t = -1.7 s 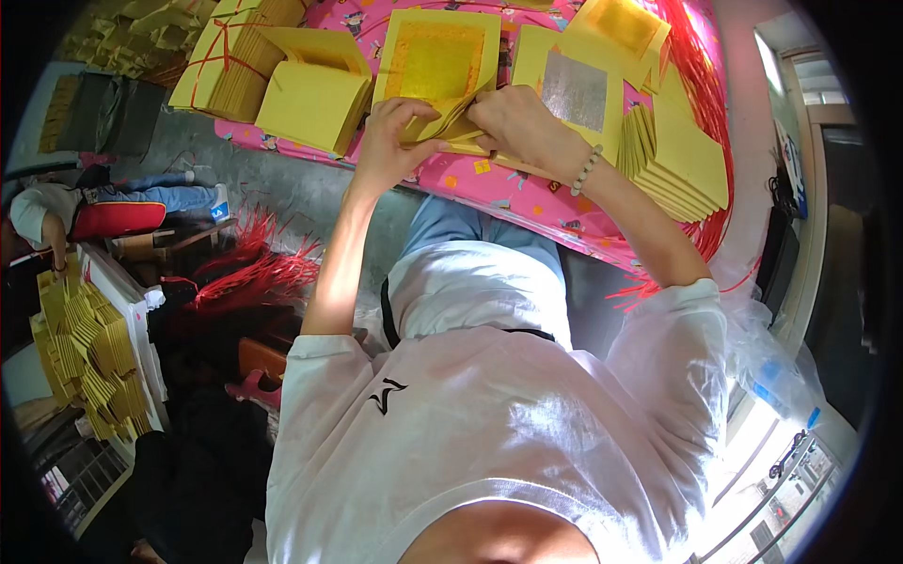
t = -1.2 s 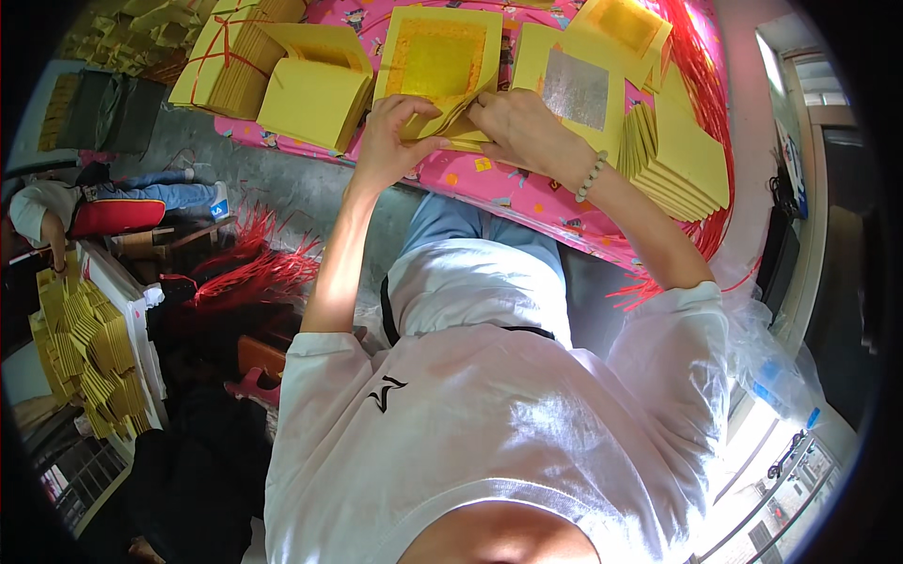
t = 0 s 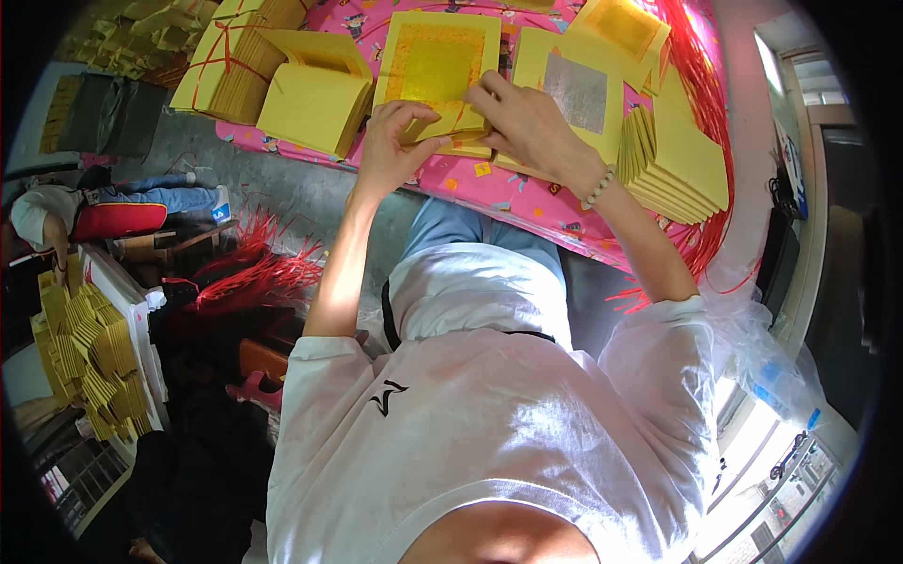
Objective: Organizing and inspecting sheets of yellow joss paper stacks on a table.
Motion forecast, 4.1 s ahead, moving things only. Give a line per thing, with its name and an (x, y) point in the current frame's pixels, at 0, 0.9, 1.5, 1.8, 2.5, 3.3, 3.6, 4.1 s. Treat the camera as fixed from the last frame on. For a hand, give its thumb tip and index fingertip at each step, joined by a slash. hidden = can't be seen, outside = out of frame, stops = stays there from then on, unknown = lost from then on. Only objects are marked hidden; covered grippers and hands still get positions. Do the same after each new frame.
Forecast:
batch of yellow gold-foil joss paper: (437, 73) (430, 22) (519, 81) (512, 81) (555, 121) (537, 136) (537, 130) (544, 130)
left hand: (443, 140)/(431, 119) (391, 84)/(386, 69) (447, 96)/(442, 78) (448, 104)/(444, 89) (526, 212)/(539, 160) (519, 142)/(518, 108) (566, 158)/(543, 121) (550, 139)/(537, 134)
right hand: (486, 130)/(481, 102) (505, 76)/(521, 49) (633, 85)/(612, 76) (616, 88)/(604, 75) (599, 130)/(588, 104) (575, 156)/(570, 114) (577, 170)/(568, 114) (580, 156)/(574, 111)

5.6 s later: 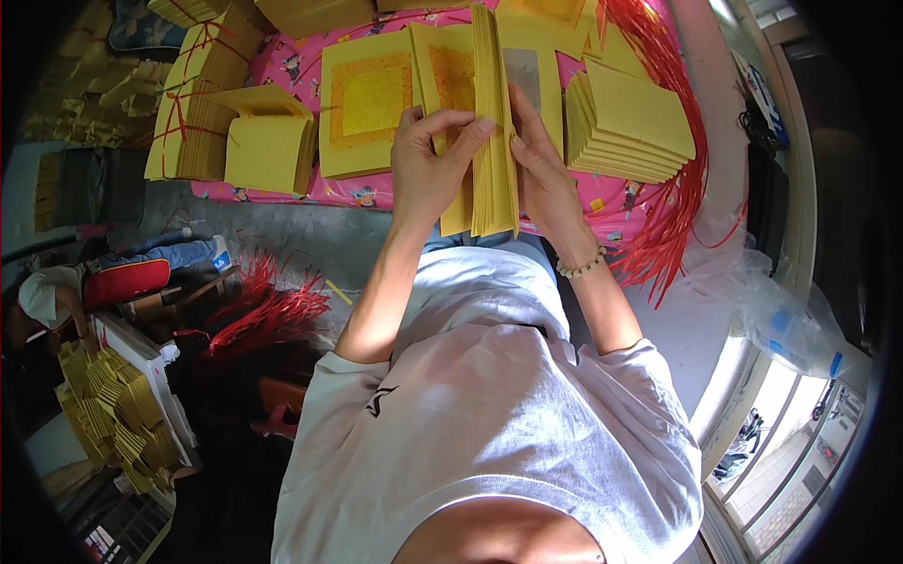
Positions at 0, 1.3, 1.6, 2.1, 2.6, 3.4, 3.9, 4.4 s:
left hand: (489, 128)/(475, 122) (491, 125)/(480, 121) (491, 126)/(480, 122) (491, 127)/(481, 121) (492, 127)/(482, 121) (487, 125)/(479, 125) (437, 111)/(445, 127) (433, 107)/(448, 109)

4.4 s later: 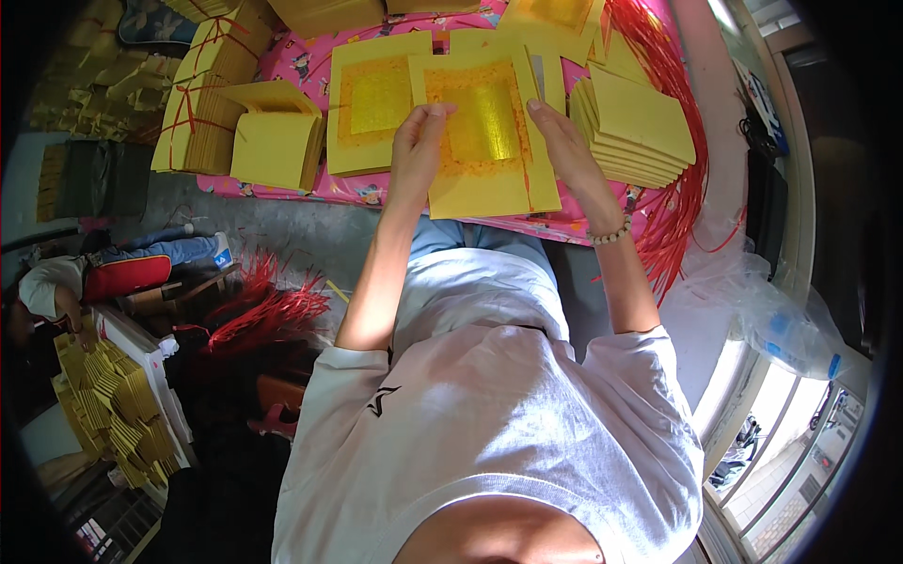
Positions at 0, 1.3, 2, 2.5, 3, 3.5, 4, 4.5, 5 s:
batch of yellow gold-foil joss paper: (477, 131) (414, 127) (286, 130) (345, 114) (444, 123) (478, 74) (491, 77) stops
yellow gold-foil joss paper sheet: hidden (556, 22) (589, 25) (655, 99) (642, 118) (646, 124) stops
left hand: (442, 108)/(456, 111) (373, 132)/(365, 108) (235, 177)/(243, 150) (285, 148)/(290, 123) (386, 126)/(392, 92) (423, 96)/(415, 63) (445, 94)/(428, 64) (450, 93)/(431, 61) (453, 91)/(425, 55)
right hand: (532, 104)/(522, 114) (610, 30)/(606, 26) (639, 31)/(633, 23) (697, 116)/(688, 114) (684, 127)/(705, 113) (540, 84)/(554, 53) (534, 100)/(551, 70) (531, 107)/(553, 77) (523, 106)/(545, 72)

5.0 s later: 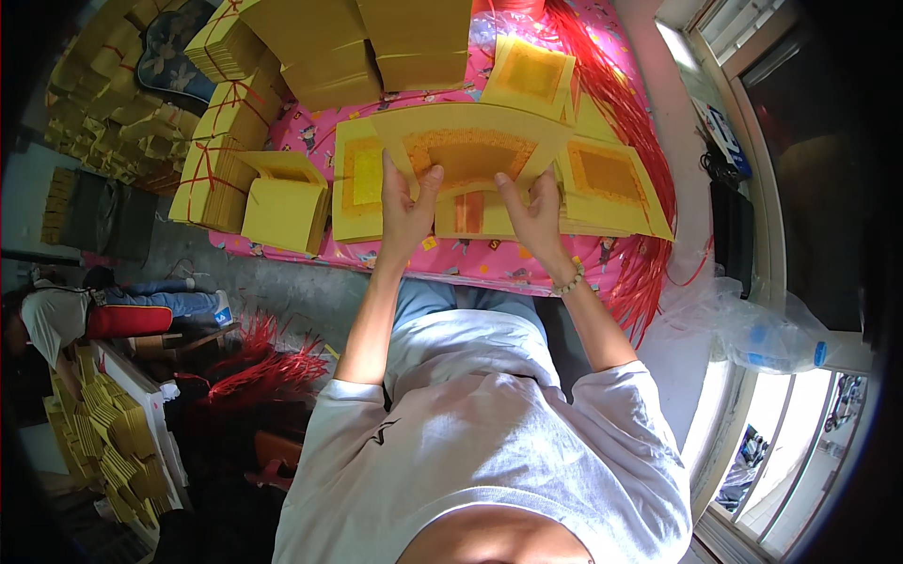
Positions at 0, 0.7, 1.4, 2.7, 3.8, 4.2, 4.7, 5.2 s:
batch of yellow gold-foil joss paper: (471, 152) (473, 185) (476, 227) (471, 155) (478, 168) (480, 173) stops
left hand: (442, 167)/(418, 135) (436, 192)/(429, 160) (440, 228)/(449, 201) (455, 168)/(453, 144) (471, 159)/(466, 140) (473, 163)/(468, 149) (472, 164)/(469, 156) (474, 168)/(474, 155)
right hand: (501, 176)/(519, 145) (517, 193)/(514, 168) (536, 249)/(541, 190) (494, 170)/(525, 115) (492, 155)/(487, 147) (494, 159)/(486, 153) stops

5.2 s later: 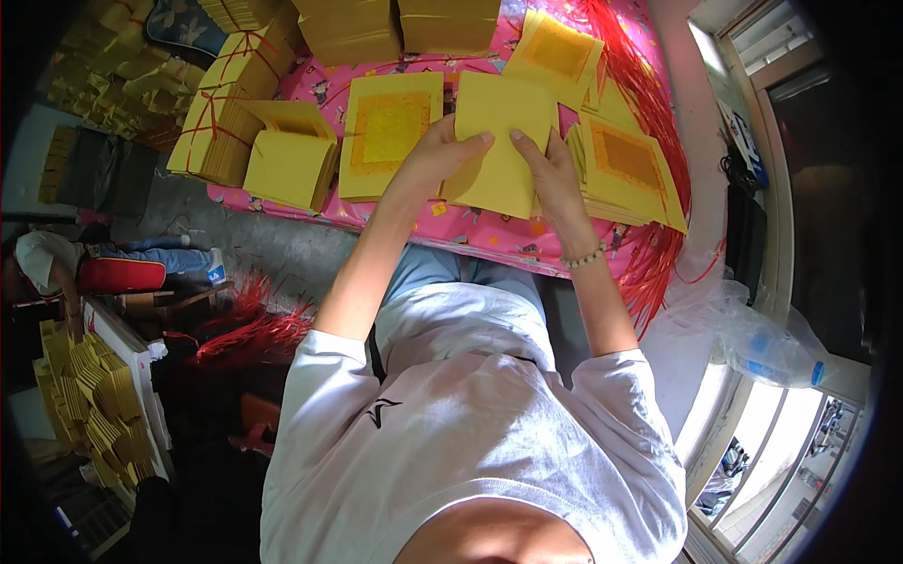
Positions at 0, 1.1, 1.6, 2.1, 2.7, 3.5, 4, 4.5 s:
batch of yellow gold-foil joss paper: (501, 144) (506, 148) (489, 147) (484, 152) (470, 145) (480, 165) (482, 177) (464, 175)
left hand: (493, 136)/(493, 122) (492, 142)/(485, 124) (477, 135)/(473, 121) (469, 142)/(464, 125) (461, 141)/(455, 122) (465, 159)/(461, 137) (467, 172)/(464, 147) (450, 168)/(448, 149)
right hand: (517, 131)/(513, 118) (517, 137)/(515, 128) (508, 140)/(502, 140) (497, 178)/(494, 169) (503, 192)/(497, 187) (514, 150)/(503, 148) (532, 135)/(519, 139) (506, 159)/(496, 163)

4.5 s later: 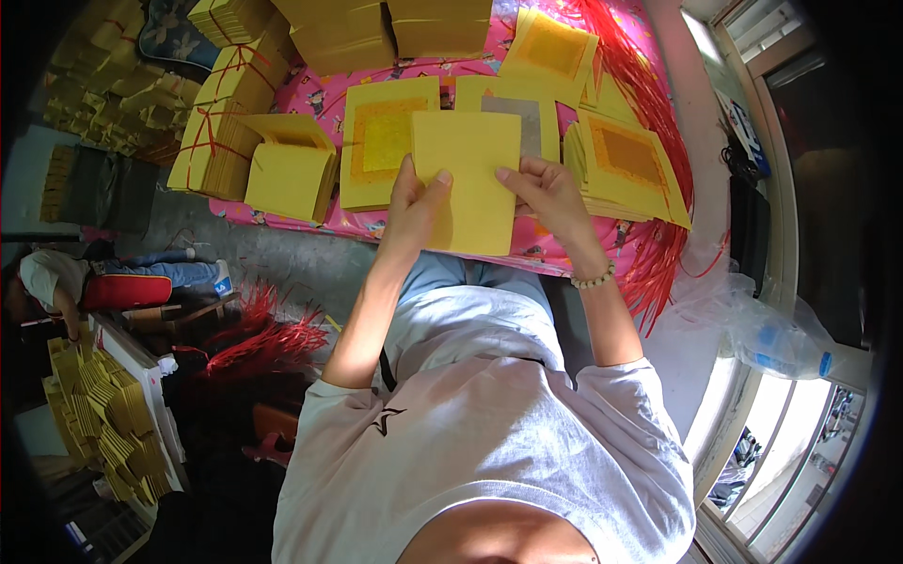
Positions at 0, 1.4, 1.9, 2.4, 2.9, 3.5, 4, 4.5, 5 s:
batch of yellow gold-foil joss paper: (464, 180) (388, 84) (292, 148) (286, 177) (289, 179) (292, 181) (301, 176) (304, 176) (286, 177)
left hand: (450, 174)/(447, 155) (278, 141)/(285, 108) (289, 209)/(286, 199) (306, 222)/(300, 210) (307, 222)/(300, 216) (293, 219)/(287, 215) (297, 182)/(257, 163) (295, 180)/(253, 160) (329, 166)/(306, 135)
right hand: (505, 163)/(496, 167) (436, 95)/(434, 97) (328, 129)/(334, 130) (311, 158)/(317, 150) (316, 160)/(324, 149) (320, 163)/(325, 145) (329, 171)/(330, 141) (340, 158)/(338, 135) (496, 170)/(495, 155)

